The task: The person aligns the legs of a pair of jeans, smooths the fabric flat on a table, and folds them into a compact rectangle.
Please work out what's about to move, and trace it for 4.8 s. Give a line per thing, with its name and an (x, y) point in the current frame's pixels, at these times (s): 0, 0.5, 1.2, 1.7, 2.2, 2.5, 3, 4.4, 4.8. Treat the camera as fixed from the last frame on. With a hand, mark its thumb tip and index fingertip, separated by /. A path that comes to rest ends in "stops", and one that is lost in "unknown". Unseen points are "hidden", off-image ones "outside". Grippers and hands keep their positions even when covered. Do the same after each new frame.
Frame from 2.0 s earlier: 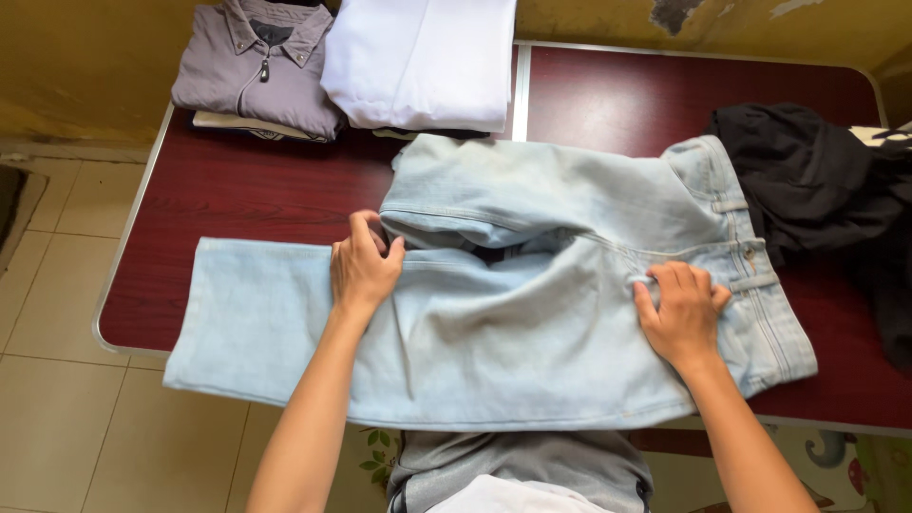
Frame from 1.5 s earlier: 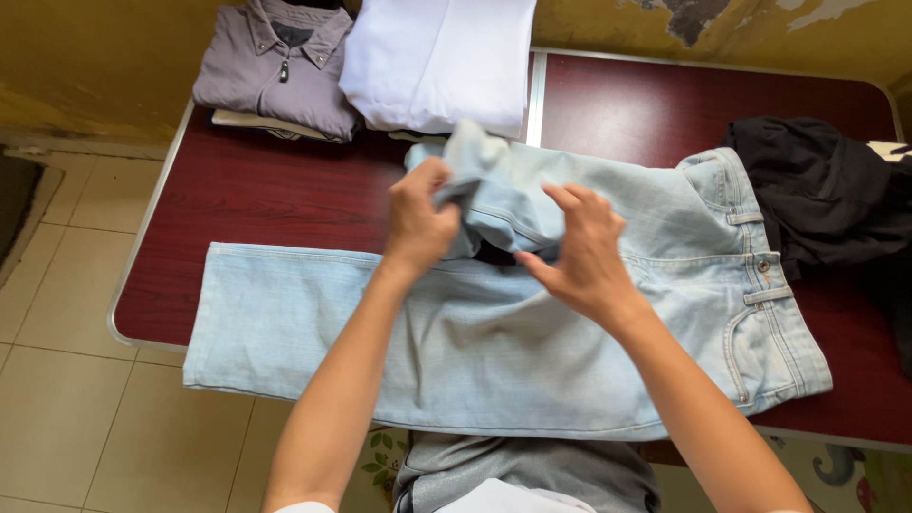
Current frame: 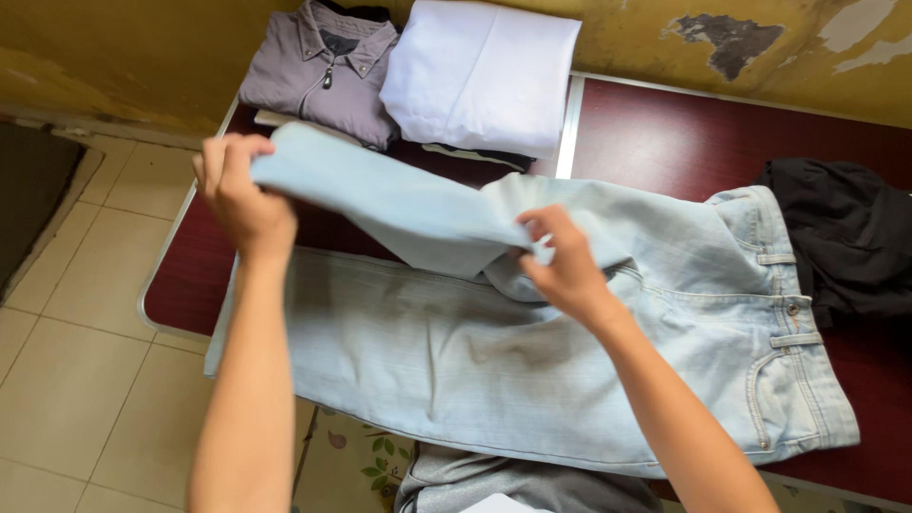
light blue jeans: (549, 325) (516, 330) (486, 301) (495, 301) (499, 305) (506, 296) (533, 300) stops
left hand: (267, 159)/(267, 145) (276, 252)/(252, 235) (160, 154)/(168, 152) (225, 197)/(203, 220) (227, 228)/(206, 222) (445, 280)/(437, 257) (491, 221)/(500, 225) (472, 276)/(478, 265) (466, 232)/(466, 227)
right hand: (523, 254)/(520, 222) (485, 278)/(465, 254) (483, 233)/(472, 218) (515, 233)/(502, 213) (497, 266)/(503, 249) (572, 254)/(584, 243) (622, 297)/(620, 265) (618, 295)/(635, 305) (564, 283)/(582, 255)

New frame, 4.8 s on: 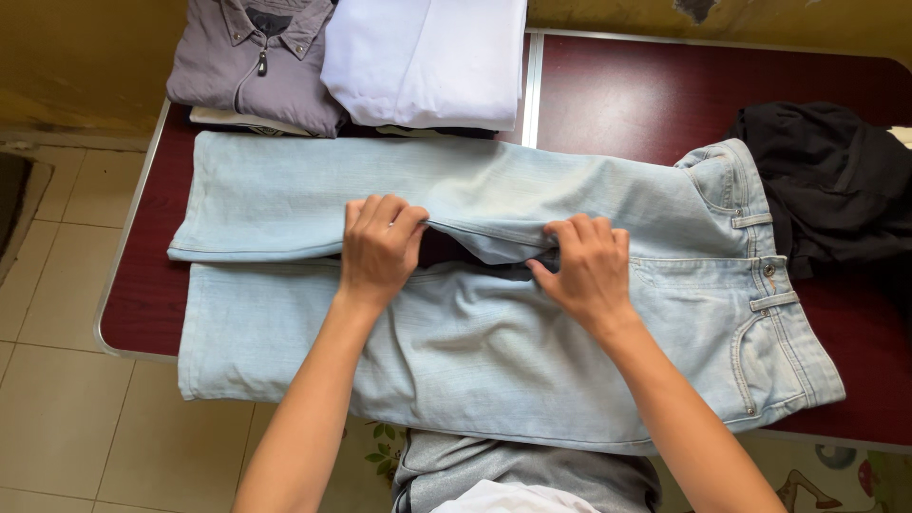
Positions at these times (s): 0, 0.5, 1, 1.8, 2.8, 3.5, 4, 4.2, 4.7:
light blue jeans: (506, 292) (501, 289) (503, 284) (506, 292) (520, 266) (501, 282) stops
left hand: (424, 223)/(422, 218) (396, 203)/(407, 209) (374, 241)/(385, 242) (465, 213)/(450, 197) (581, 160)/(565, 158) (532, 164)/(521, 164) (522, 172)/(505, 163) (518, 184)/(502, 159) (529, 175)/(512, 146)
right hand: (534, 263)/(549, 233) (563, 248)/(551, 245) (577, 262)/(569, 251) (632, 199)/(633, 178) (751, 137)/(732, 146) (656, 162)/(650, 169) (621, 176)/(641, 144) (633, 168)/(647, 158) (656, 147)/(656, 144)

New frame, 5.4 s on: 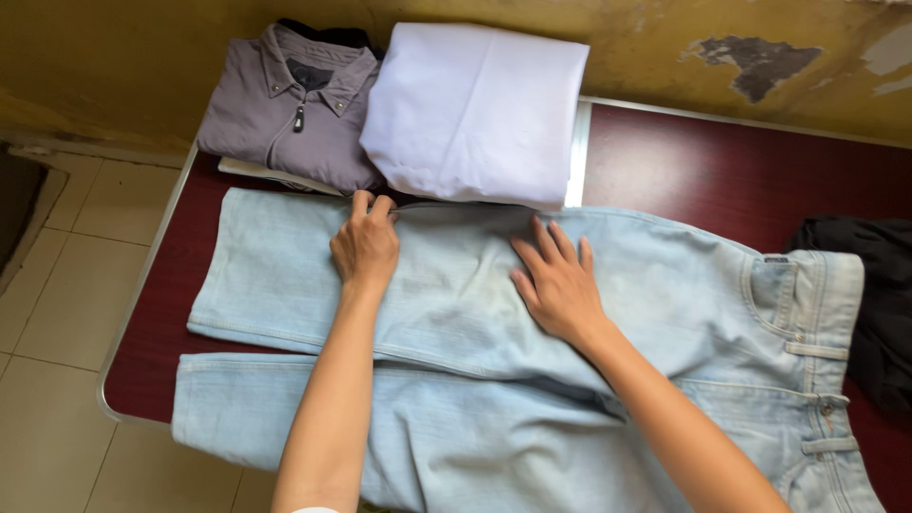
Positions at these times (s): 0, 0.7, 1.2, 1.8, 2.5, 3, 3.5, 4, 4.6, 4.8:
light blue jeans: (527, 370) (518, 393) (535, 400) (533, 428) (511, 427) (508, 469) (536, 453) (524, 408) (530, 317) (514, 314)
left hand: (391, 213)/(388, 209) (409, 345)/(397, 324) (355, 394)/(350, 391) (308, 419)/(296, 414) (241, 487)/(247, 471) (143, 471)/(129, 459) (116, 450)/(106, 473) (137, 349)/(150, 348) (220, 244)/(209, 237) (238, 245)/(232, 238)
right hand: (514, 276)/(516, 240) (510, 300)/(507, 270) (456, 411)/(451, 388) (446, 415)/(435, 401) outside/(350, 487) outside outside/(622, 493) (682, 413)/(685, 402) (585, 241)/(601, 241) (582, 246)/(591, 241)

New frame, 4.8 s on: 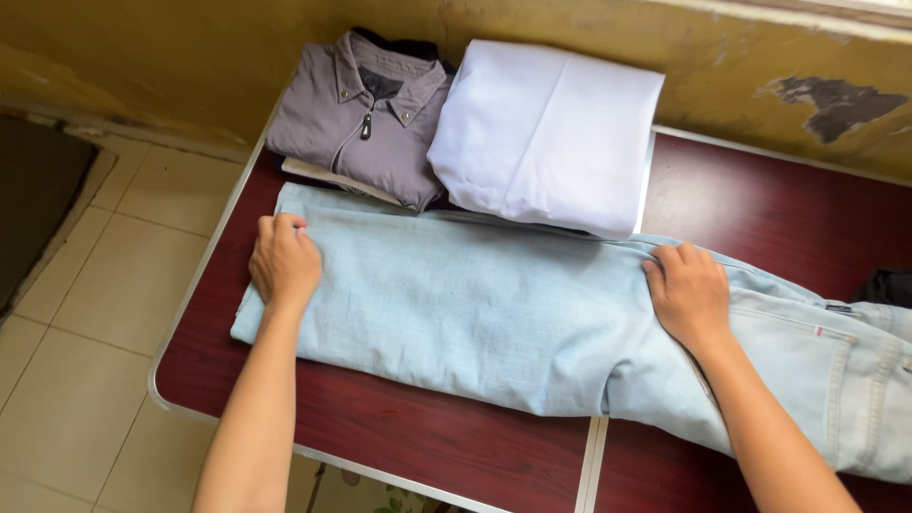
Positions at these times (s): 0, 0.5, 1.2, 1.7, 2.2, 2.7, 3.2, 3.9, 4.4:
light blue jeans: (570, 325) (599, 352) (613, 366) (609, 359) (608, 363) (599, 370) (607, 383) (644, 360) (581, 344)
left hand: (302, 232)/(297, 225) (351, 237)/(348, 232) (347, 218)/(334, 206) (342, 204)/(333, 206) (332, 259)/(304, 249) (288, 304)/(299, 304) (388, 324)/(370, 308) (581, 361)/(579, 319) (504, 339)/(499, 298)
right hand: (645, 264)/(654, 259) (703, 316)/(714, 308) (717, 300)/(726, 303) (705, 281)/(715, 284) (679, 301)/(690, 283) (529, 439)/(534, 411) (549, 466)/(551, 408) (747, 454)/(761, 429) (666, 441)/(682, 397)

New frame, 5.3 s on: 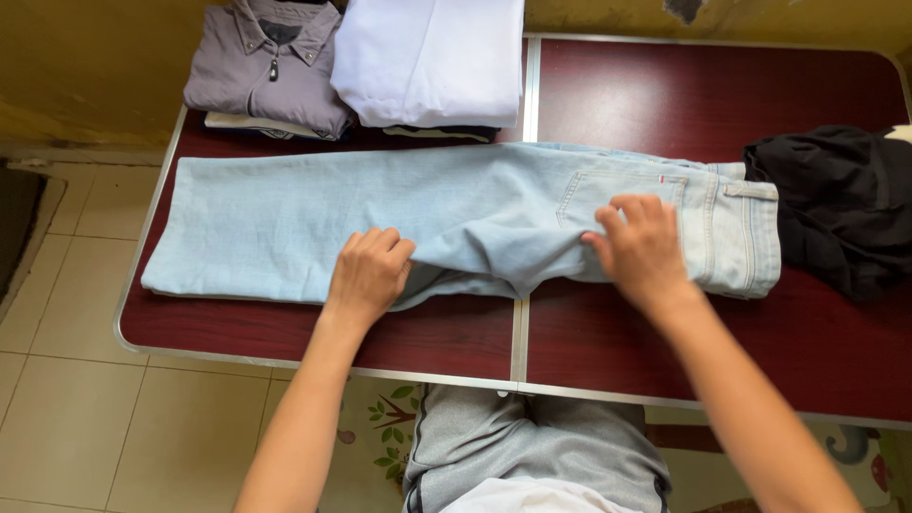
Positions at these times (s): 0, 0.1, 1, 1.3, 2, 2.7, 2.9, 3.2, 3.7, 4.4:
left hand: (405, 255)/(407, 250) (418, 263)/(428, 246) (491, 295)/(479, 291) (526, 321)/(512, 317) (524, 333)/(506, 338) (527, 339)/(518, 317) (501, 322)/(497, 322) (503, 334)/(501, 340) (511, 348)/(523, 321) (606, 209)/(606, 192)
right hand: (586, 238)/(602, 222) (550, 275)/(564, 267) (550, 275)/(561, 274) (549, 287)/(561, 281) (686, 283)/(668, 247) (548, 305)/(545, 288) (558, 310)/(554, 297) (556, 316)/(553, 304) (610, 296)/(600, 282) (734, 214)/(775, 200)

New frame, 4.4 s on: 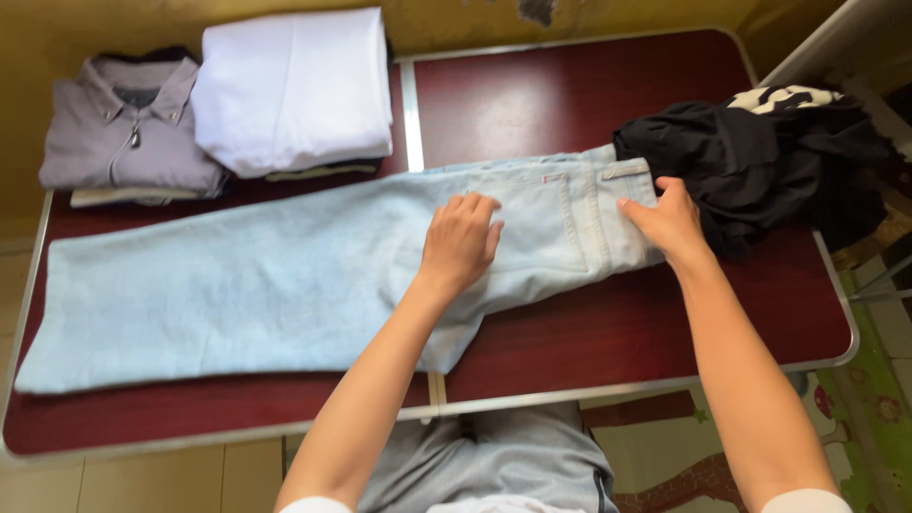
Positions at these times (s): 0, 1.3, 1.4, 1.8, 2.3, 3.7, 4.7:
light blue jeans: (370, 271) (385, 258) (382, 264) (384, 271) (381, 281) (388, 274) (373, 292)
left hand: (500, 226)/(496, 209) (481, 207)/(470, 192) (447, 240)/(433, 232) (389, 271)/(377, 266) (362, 206)/(353, 197) (385, 286)/(364, 275) (332, 371)/(339, 367)
right hand: (625, 204)/(659, 183) (635, 192)/(669, 174) (627, 203)/(668, 179) (534, 265)/(526, 242) (483, 222)/(482, 196) (494, 198)/(496, 183) (445, 382)/(431, 363)

